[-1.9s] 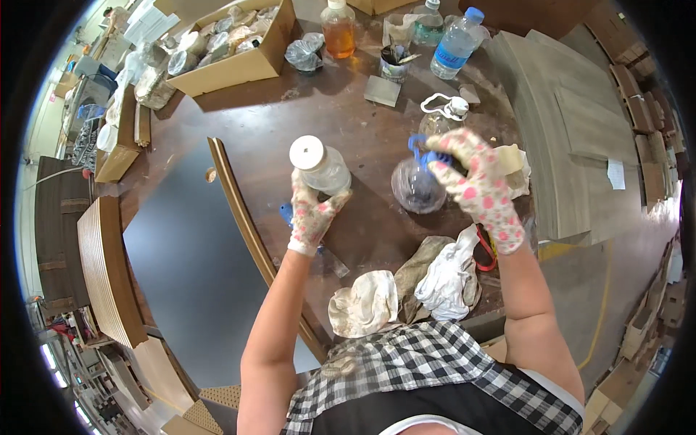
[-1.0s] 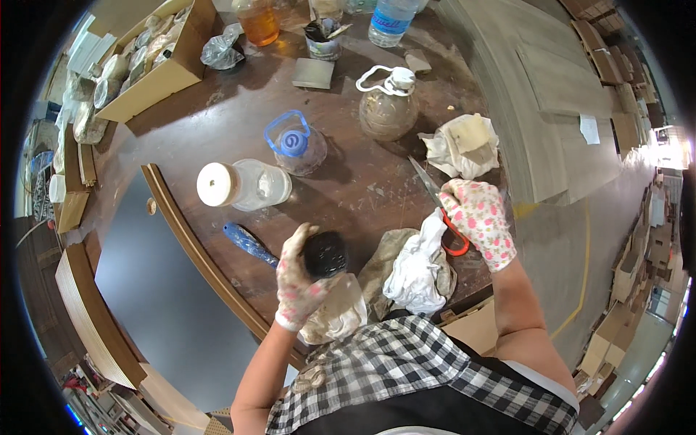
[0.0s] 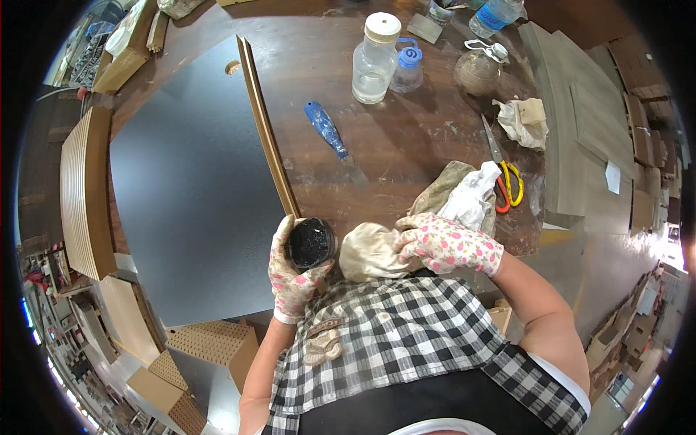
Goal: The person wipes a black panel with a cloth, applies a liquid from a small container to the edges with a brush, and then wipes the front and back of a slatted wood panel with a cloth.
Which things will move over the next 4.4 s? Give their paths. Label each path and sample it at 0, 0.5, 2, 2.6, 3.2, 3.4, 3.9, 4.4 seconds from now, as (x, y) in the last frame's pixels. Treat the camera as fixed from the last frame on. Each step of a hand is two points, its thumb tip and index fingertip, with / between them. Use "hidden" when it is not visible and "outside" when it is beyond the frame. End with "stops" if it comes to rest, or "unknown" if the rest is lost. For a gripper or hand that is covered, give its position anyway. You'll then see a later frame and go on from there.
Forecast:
small cup of black paste: (310, 244) (315, 241) (306, 224) (290, 223) (286, 229) (303, 209) (327, 206) (328, 231)
cream cloth: (373, 252) (398, 227) (333, 240) stops
thin metal applicator blade: hidden hidden (514, 229) (474, 191) (412, 143) (388, 127) (343, 79) (245, 24)
left hand: (334, 260)/(288, 216) (337, 261)/(303, 212) (322, 244)/(283, 195) (318, 243)/(277, 196) (310, 247)/(275, 202) (325, 230)/(294, 184) (346, 217)/(314, 185) (340, 240)/(319, 213)
right hand: (423, 258)/(405, 254) (440, 220)/(432, 203) (455, 186)/(462, 184) (474, 197)/(485, 192) (481, 182)/(490, 169) (405, 146)/(398, 126) (358, 99)/(347, 90) (260, 46)/(254, 41)

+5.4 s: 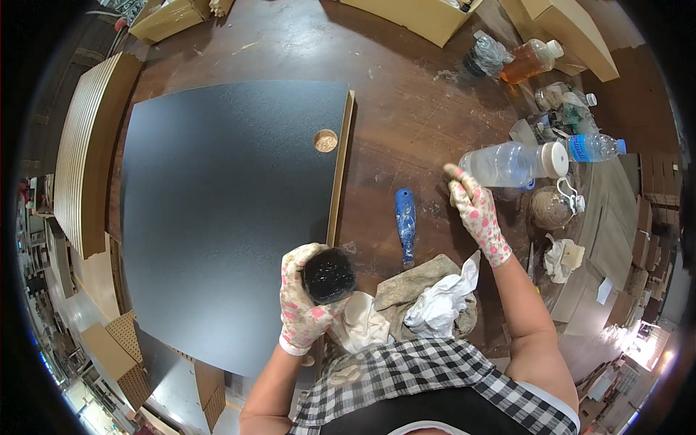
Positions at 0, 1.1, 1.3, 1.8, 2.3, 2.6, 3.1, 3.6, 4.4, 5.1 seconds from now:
small cup of black paste: (328, 276) (342, 261) (342, 262) (344, 252) (336, 216) (341, 213) stops
thin metal applicator blade: hidden (364, 257) (363, 258) (369, 234) (388, 136) (365, 85) (353, 81) (352, 82) (349, 81) (354, 73)
left hand: (352, 290)/(317, 250) (363, 281)/(334, 235) (364, 282)/(334, 236) (365, 272)/(335, 226) (357, 239)/(329, 192) (358, 238)/(334, 194) stops
right hand: (454, 185)/(448, 172) (390, 261)/(373, 254) (381, 264)/(367, 254) (389, 241)/(376, 224) (399, 155)/(391, 138) (388, 117)/(371, 98) (379, 110)/(360, 96) (383, 111)/(360, 97) (374, 107)/(359, 95) (372, 103)/(367, 92)

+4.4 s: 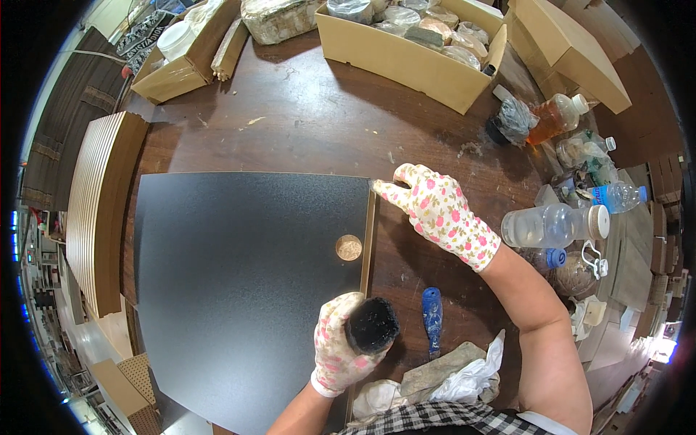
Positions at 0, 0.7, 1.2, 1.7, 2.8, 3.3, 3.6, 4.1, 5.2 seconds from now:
small cup of black paste: (372, 325) (370, 325) (371, 321) (483, 217) (477, 245) (485, 213) stops
thin metal applicator blade: (374, 183) (379, 171) (426, 205) (532, 276) (515, 252) (508, 224) (491, 215) (490, 213) (495, 232)
left hand: (391, 336)/(363, 301) (390, 334)/(361, 299) (384, 325)/(354, 288) (468, 236)/(460, 188) (462, 260)/(460, 215) (457, 234)/(444, 176) (434, 269)/(419, 218) (404, 326)/(396, 290) (380, 372)/(375, 350)
right hand: (399, 197)/(382, 183) (396, 191)/(390, 178) (431, 218)/(424, 197) (527, 281)/(521, 268) (507, 261)/(508, 243) (497, 244)/(504, 215) (482, 230)/(491, 196) (484, 227)/(493, 197) (494, 238)/(505, 214)

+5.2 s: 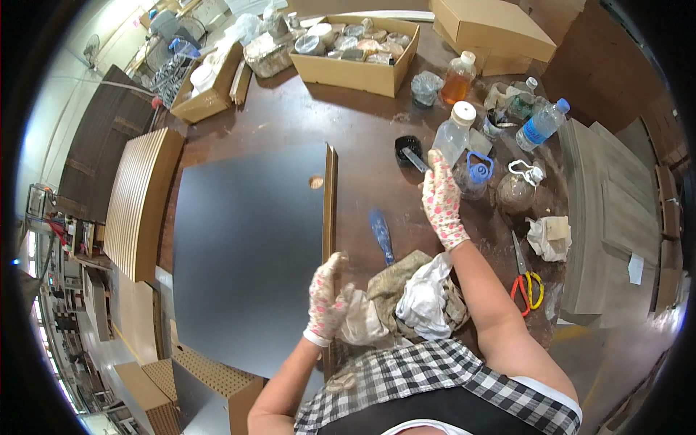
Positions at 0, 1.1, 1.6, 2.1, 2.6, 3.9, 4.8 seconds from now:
cream cloth: (362, 320) (362, 320) (417, 279) (404, 290) stops
white cloth: (426, 298) (444, 302) (459, 271) stops
stained olive rag: (391, 288) (414, 265) (414, 248) stops
slatted wood panel with black back: (250, 256) (258, 276) (252, 276) (249, 265) (261, 254) (200, 226) (197, 284)
left hand: (349, 284)/(338, 255) (237, 355)/(222, 356) (199, 354)/(190, 348) (184, 293)/(181, 286) (189, 285)/(187, 283) (139, 232)/(149, 225) (117, 251)/(119, 243)
right hand: (426, 172)/(430, 153) (433, 265)/(425, 251) (428, 278)/(421, 255) (363, 275)/(371, 252) (357, 223)/(369, 217) (315, 136)/(331, 136) (339, 282)/(370, 247)

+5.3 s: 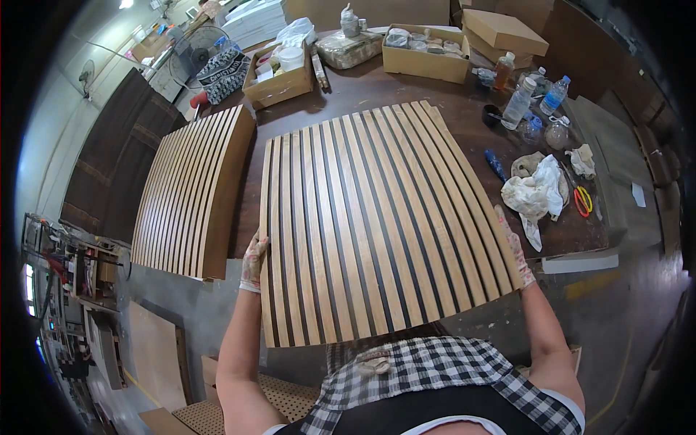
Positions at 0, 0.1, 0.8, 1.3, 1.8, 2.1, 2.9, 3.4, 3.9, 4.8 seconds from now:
cream cloth: (526, 202) (526, 202) (526, 202) (526, 202) (526, 202) (526, 202) (543, 196) (406, 172) (392, 153) (386, 112)
slatted wood panel with black back: (375, 217) (374, 220) (368, 219) (363, 210) (363, 216) (366, 215) (374, 215) (367, 221) (364, 227) (353, 242)
left hand: (267, 236)/(272, 223) (262, 241)/(261, 230) (281, 289)/(288, 286) (289, 280)/(294, 278) (291, 283)/(300, 280) (291, 281)/(300, 279) (282, 290)/(291, 289) (280, 287)/(280, 288) (282, 313)/(280, 305) (278, 323)/(267, 315)
right hand: (491, 236)/(497, 210) (500, 237)/(498, 218) (470, 195)/(478, 188) (462, 169)/(464, 161) (473, 199)/(479, 182) (382, 278)/(379, 246) (541, 189)/(547, 174) (405, 178)/(388, 157) (392, 156)/(379, 138) (388, 111)/(380, 98)

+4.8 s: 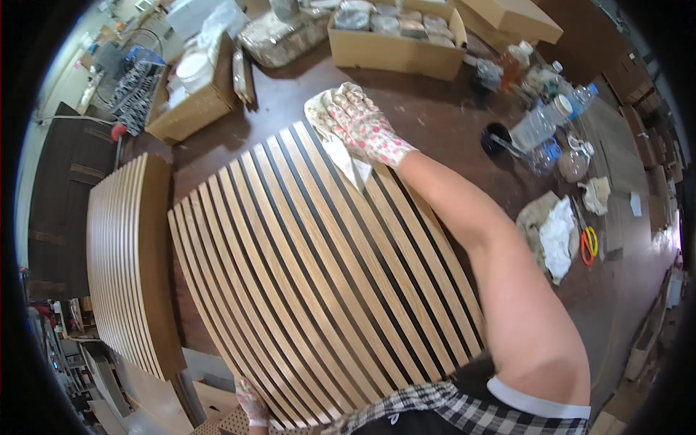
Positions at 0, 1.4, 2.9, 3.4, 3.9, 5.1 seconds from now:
cream cloth: (338, 128) (447, 356) (275, 363) (214, 252) (256, 349) (442, 386)
slatted wood panel with black back: (315, 277) (324, 279) (316, 284) (298, 278) (302, 273) (323, 304)
left hand: (252, 385)/(240, 377) (242, 352)/(246, 345) (297, 402)/(277, 376) (297, 413)/(282, 388) (300, 411)/(288, 387) (267, 393)/(269, 376)
right hand: (342, 129)/(328, 108) (448, 343)/(447, 327) (279, 377)/(255, 363) (234, 270)/(199, 254) (273, 359)/(245, 343) (444, 378)/(442, 367)

